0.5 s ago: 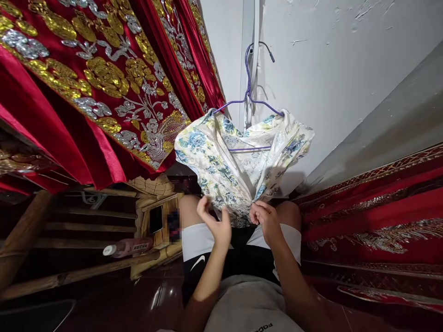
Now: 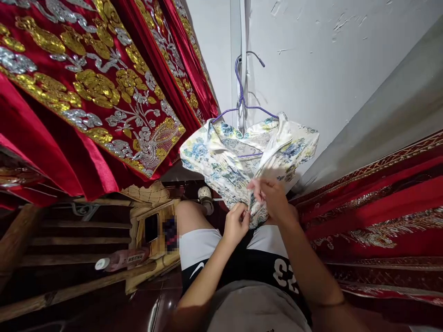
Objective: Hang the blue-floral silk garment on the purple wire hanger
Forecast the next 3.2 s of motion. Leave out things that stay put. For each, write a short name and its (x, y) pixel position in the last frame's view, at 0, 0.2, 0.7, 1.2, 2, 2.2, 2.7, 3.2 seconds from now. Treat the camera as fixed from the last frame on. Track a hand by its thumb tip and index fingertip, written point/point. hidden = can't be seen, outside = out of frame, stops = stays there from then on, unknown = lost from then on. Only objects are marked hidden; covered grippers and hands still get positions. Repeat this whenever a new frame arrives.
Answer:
white blue-floral silk garment: (244, 168) (242, 170) (240, 164) (226, 161) (260, 201) (256, 207) (242, 194) (232, 184)
left hand: (247, 210)/(247, 217) (247, 210)/(246, 214) (236, 152)/(238, 140) (151, 119)/(163, 128) (255, 199)/(256, 206) (256, 205)/(259, 201) (221, 211)/(210, 215) (199, 183)/(195, 187)
right hand: (249, 179)/(250, 192) (247, 137)/(247, 152) (248, 134)/(248, 149) (232, 174)/(235, 185) (251, 189)/(248, 198) unknown

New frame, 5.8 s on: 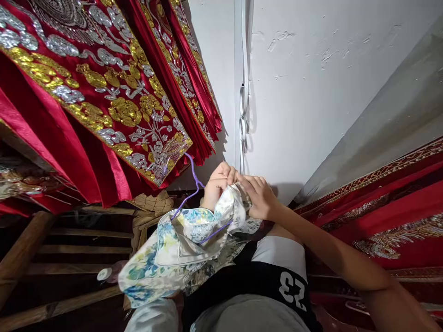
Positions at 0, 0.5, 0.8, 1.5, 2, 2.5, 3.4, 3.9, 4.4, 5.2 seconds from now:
white blue-floral silk garment: (192, 244) (234, 163) (232, 180) (239, 186) (253, 177) (251, 173) (236, 169) (253, 192) (256, 220) (236, 198)
purple wire hanger: (195, 201) (263, 113) (248, 131) (253, 130) stops
left hand: (231, 189)/(224, 176) (215, 201)/(220, 197) (240, 220)/(233, 207) (247, 235)/(241, 221) (251, 218)/(251, 213) (252, 218)/(255, 221) (177, 138)/(183, 143) (214, 187)/(217, 191) (266, 212)/(265, 205) (211, 209)/(204, 214)
right hand: (242, 203)/(234, 175) (276, 146)/(287, 135) (271, 167)/(277, 146) (256, 211)/(265, 221) (251, 218)/(254, 228) (254, 139)/(254, 149) (254, 176)/(262, 186) (262, 206)/(270, 216) unknown

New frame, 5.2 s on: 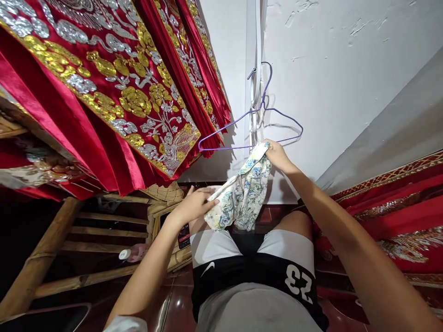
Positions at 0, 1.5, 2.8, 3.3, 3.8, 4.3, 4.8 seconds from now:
white blue-floral silk garment: (244, 192) (260, 183) hidden hidden (251, 179) (250, 171) (255, 168)
left hand: (219, 201)/(212, 205) (213, 129)/(214, 131) unknown
right hand: (264, 150)/(261, 150) (328, 150)/(325, 158) (316, 302)/(245, 217) (288, 226)/(255, 215) (261, 206)/(264, 219) (257, 210)/(262, 225) (265, 210)/(270, 220)

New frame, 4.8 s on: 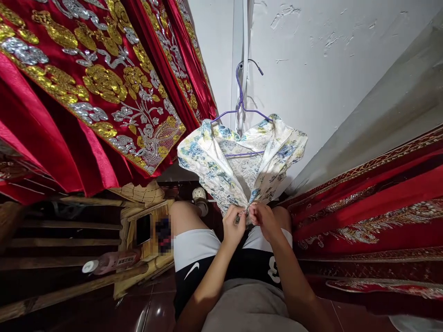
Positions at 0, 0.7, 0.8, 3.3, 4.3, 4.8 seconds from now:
white blue-floral silk garment: (241, 166) (240, 165) (239, 165) (252, 216) (230, 181) (241, 179)
purple wire hanger: (241, 120) (241, 120) (241, 120) (241, 120) (241, 120) (254, 123)
left hand: (244, 212)/(247, 214) (246, 207)/(246, 210) (243, 192)/(244, 186) (234, 225)/(227, 224) (197, 163)/(188, 173) (209, 129)/(214, 127)
right hand: (250, 207)/(255, 216) (259, 129)/(257, 138) (256, 137)/(255, 147) unknown

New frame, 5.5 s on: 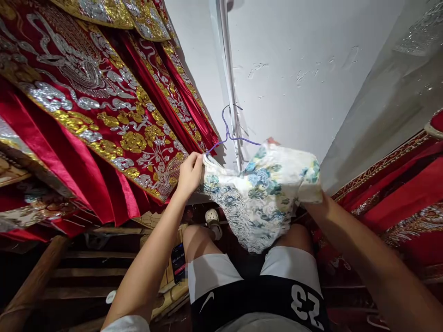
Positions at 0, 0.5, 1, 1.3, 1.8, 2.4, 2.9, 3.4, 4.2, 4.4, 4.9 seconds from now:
white blue-floral silk garment: (256, 194) (247, 194) (217, 248) (187, 267) (230, 198) (243, 203) (228, 199) (226, 198) (251, 182) (248, 182) (245, 189)
purple wire hanger: (232, 148) (235, 146) (172, 196) (171, 216) (250, 151) (238, 143) stops
left hand: (201, 155)/(202, 163) (195, 162)/(200, 169) (174, 160)/(188, 177) (214, 167)/(211, 200) unknown

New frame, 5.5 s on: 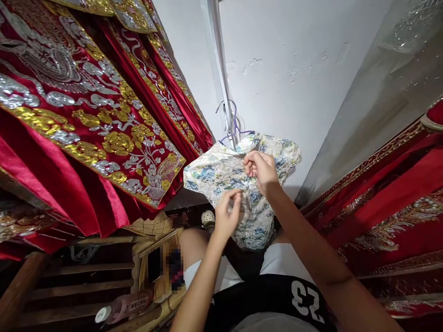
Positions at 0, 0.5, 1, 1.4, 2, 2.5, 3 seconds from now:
white blue-floral silk garment: (244, 184) (239, 186) (242, 190) (262, 201) (246, 230) (234, 207) (244, 195)
left hand: (239, 199)/(242, 193) (227, 157)/(228, 157) (190, 200)/(193, 202) (229, 208)/(230, 207) (234, 219)/(240, 218) (208, 223)/(205, 226) (197, 203)/(198, 207)
right hand: (248, 156)/(246, 165) (239, 169)/(244, 177) (250, 207)/(252, 217) (285, 205)/(282, 212) (244, 212)/(233, 212) (242, 161)/(239, 157) (261, 165)/(265, 168)

